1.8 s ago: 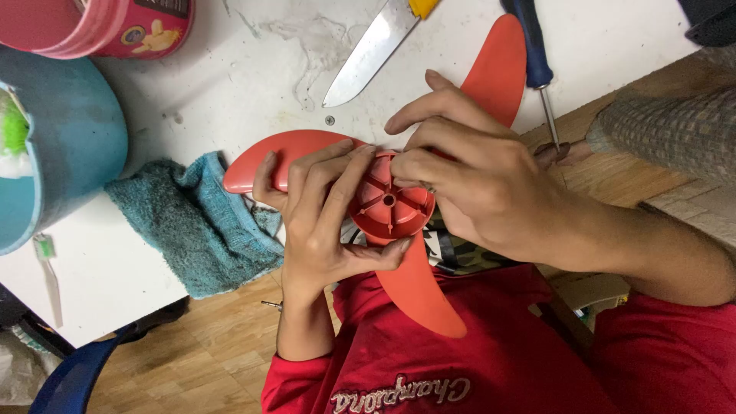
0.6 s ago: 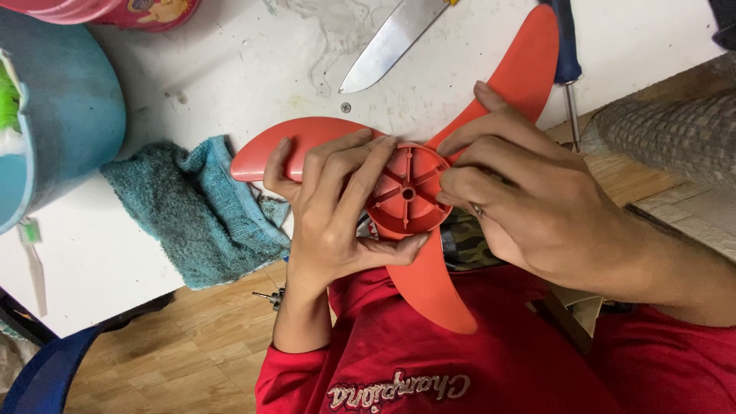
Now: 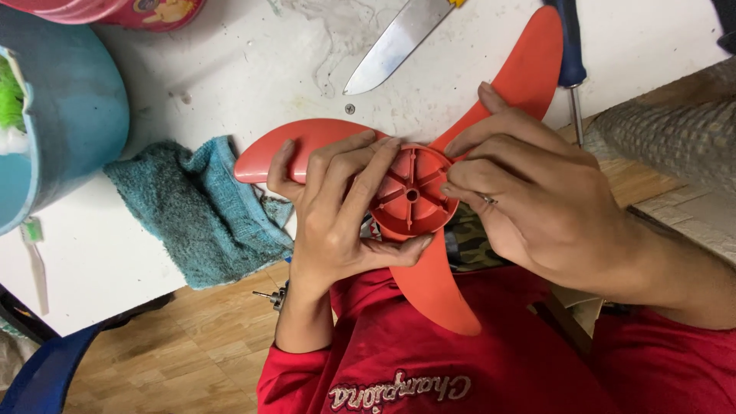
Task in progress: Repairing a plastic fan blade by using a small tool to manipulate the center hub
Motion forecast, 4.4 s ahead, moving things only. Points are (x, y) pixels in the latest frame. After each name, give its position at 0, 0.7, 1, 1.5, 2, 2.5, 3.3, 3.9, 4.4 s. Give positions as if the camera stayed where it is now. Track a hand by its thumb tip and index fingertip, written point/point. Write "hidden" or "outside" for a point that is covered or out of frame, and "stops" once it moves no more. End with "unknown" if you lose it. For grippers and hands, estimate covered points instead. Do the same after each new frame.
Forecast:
red plastic three-blade fan propeller: (412, 193) (412, 195) (411, 195) (412, 196) (404, 195) (397, 201) (393, 202) (382, 209) (385, 207)
small thin metal tool: (483, 198) (492, 203) (492, 205) (497, 211) (503, 217) (420, 210) (413, 249) (418, 252) (421, 254)
left hand: (439, 235)/(393, 144) (437, 231)/(392, 146) (438, 236)/(392, 144) (440, 233)/(392, 146) (426, 242)/(356, 133) (425, 249)/(337, 134) (421, 251)/(341, 132) stops
right hand: (441, 185)/(452, 187) (465, 183)/(458, 195) (453, 189)/(455, 189) (456, 185)/(451, 189) (427, 204)/(425, 196) (378, 194)/(384, 195) (379, 211)/(380, 210) stops

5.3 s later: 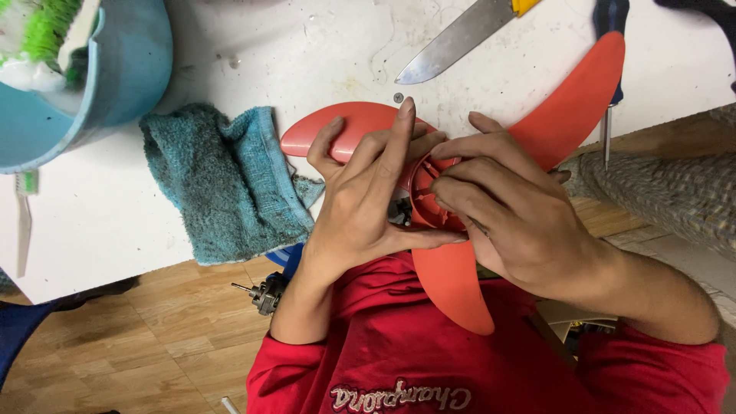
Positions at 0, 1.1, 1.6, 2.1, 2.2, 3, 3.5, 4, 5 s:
small thin metal tool: (478, 227) (491, 232) (489, 238) hidden hidden hidden hidden hidden hidden
right hand: (446, 189)/(437, 189) (443, 195)/(440, 192) (446, 197)/(439, 194) (465, 221)/(463, 221) (462, 201)/(458, 213) (475, 211)/(459, 211) (463, 209)/(457, 210) (471, 210)/(462, 207) (474, 202)/(456, 210)

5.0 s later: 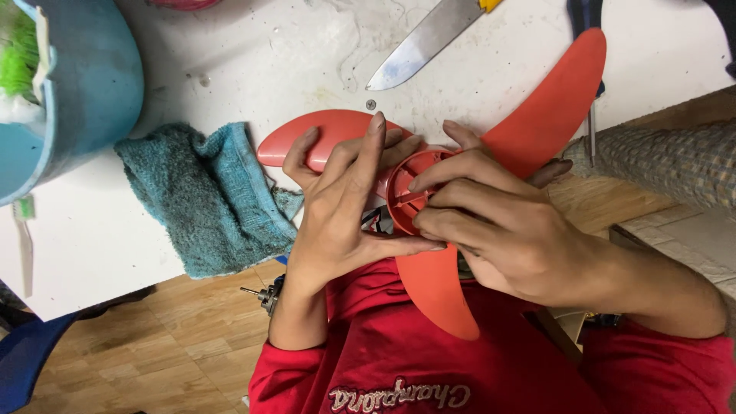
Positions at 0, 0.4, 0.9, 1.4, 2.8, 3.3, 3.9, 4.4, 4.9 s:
small thin metal tool: hidden hidden hidden (449, 247) (483, 273) (491, 260) (500, 244) (494, 248) (513, 248)
right hand: (440, 214)/(422, 223) (441, 214)/(424, 228) (420, 222)/(426, 223) (420, 212)/(420, 217) (437, 242)/(442, 230) (444, 244)/(437, 229) (455, 225)/(441, 218) (454, 228)/(435, 217) (459, 216)/(453, 209)

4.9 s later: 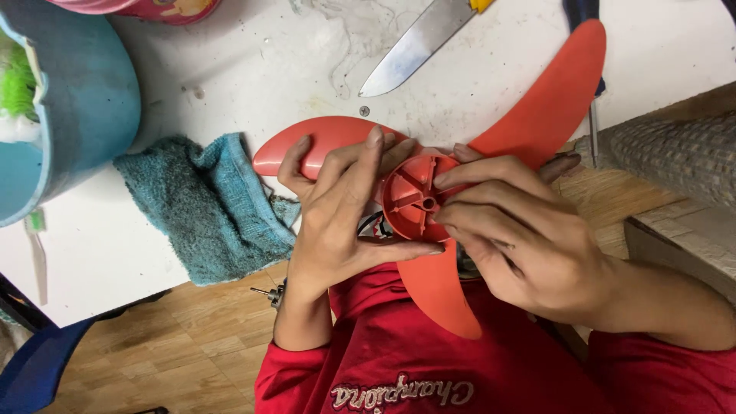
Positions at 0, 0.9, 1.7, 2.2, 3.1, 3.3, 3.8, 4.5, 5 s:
small thin metal tool: (504, 258) (480, 252) (481, 258) (477, 256) (434, 239) (431, 235) (476, 233) (477, 250) (472, 228)
right hand: (449, 225)/(444, 218) (437, 236)/(428, 226) (447, 239)/(422, 230) (445, 237)/(423, 231) (454, 233)/(432, 235) (449, 244)/(429, 237) (439, 230)/(428, 222) (440, 237)/(426, 229) (435, 223)/(423, 214)

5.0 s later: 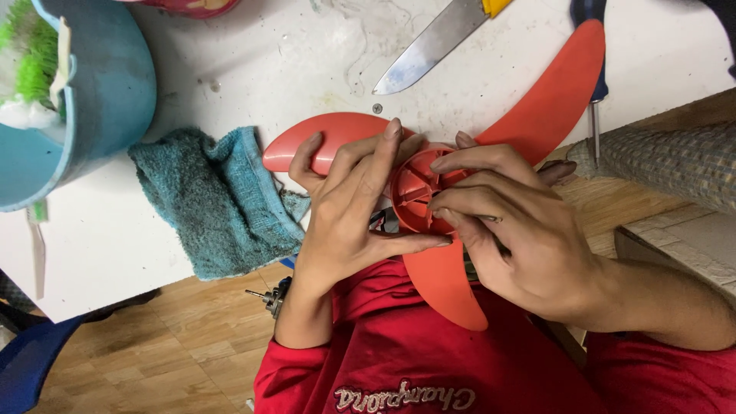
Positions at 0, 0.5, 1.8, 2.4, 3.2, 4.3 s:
red plastic three-blade fan propeller: (436, 193) (435, 193) (439, 194) (441, 191) (444, 186) (464, 193)
small thin metal tool: (483, 217) (472, 242) (489, 249) (474, 248) (488, 232) hidden
right hand: (447, 213)/(436, 204) (442, 223)/(431, 217) (450, 229)/(437, 224) (446, 226)/(432, 220) (468, 214)/(442, 221) (445, 214)/(439, 224)

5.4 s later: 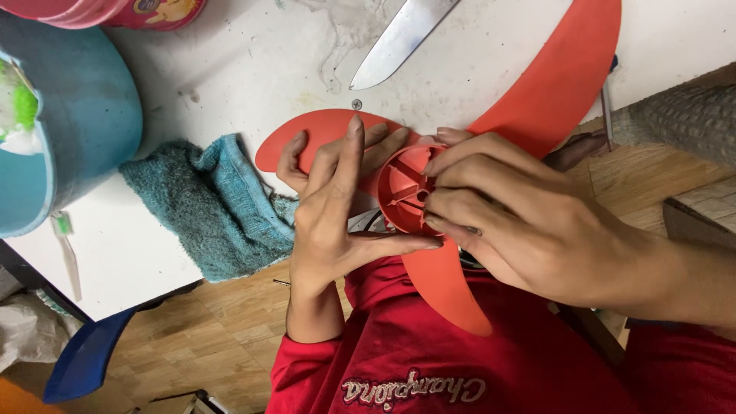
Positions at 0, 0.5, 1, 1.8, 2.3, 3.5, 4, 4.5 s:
small thin metal tool: (469, 230) (411, 232) (412, 227) (424, 222) (483, 271) hidden (443, 262) (441, 257)
left hand: (441, 244)/(352, 126) (427, 245)/(356, 130) (427, 245)/(362, 133) (430, 245)/(362, 137) (437, 247)/(362, 135) (431, 240)/(363, 134) (424, 244)/(361, 136) (428, 238)/(363, 135)
right hand: (425, 220)/(433, 204) (443, 281)/(423, 255) (445, 263)/(427, 252) (446, 256)/(438, 244) (430, 237)/(436, 227) (429, 196)/(429, 234) (411, 233)/(411, 231) (415, 225)/(416, 225)

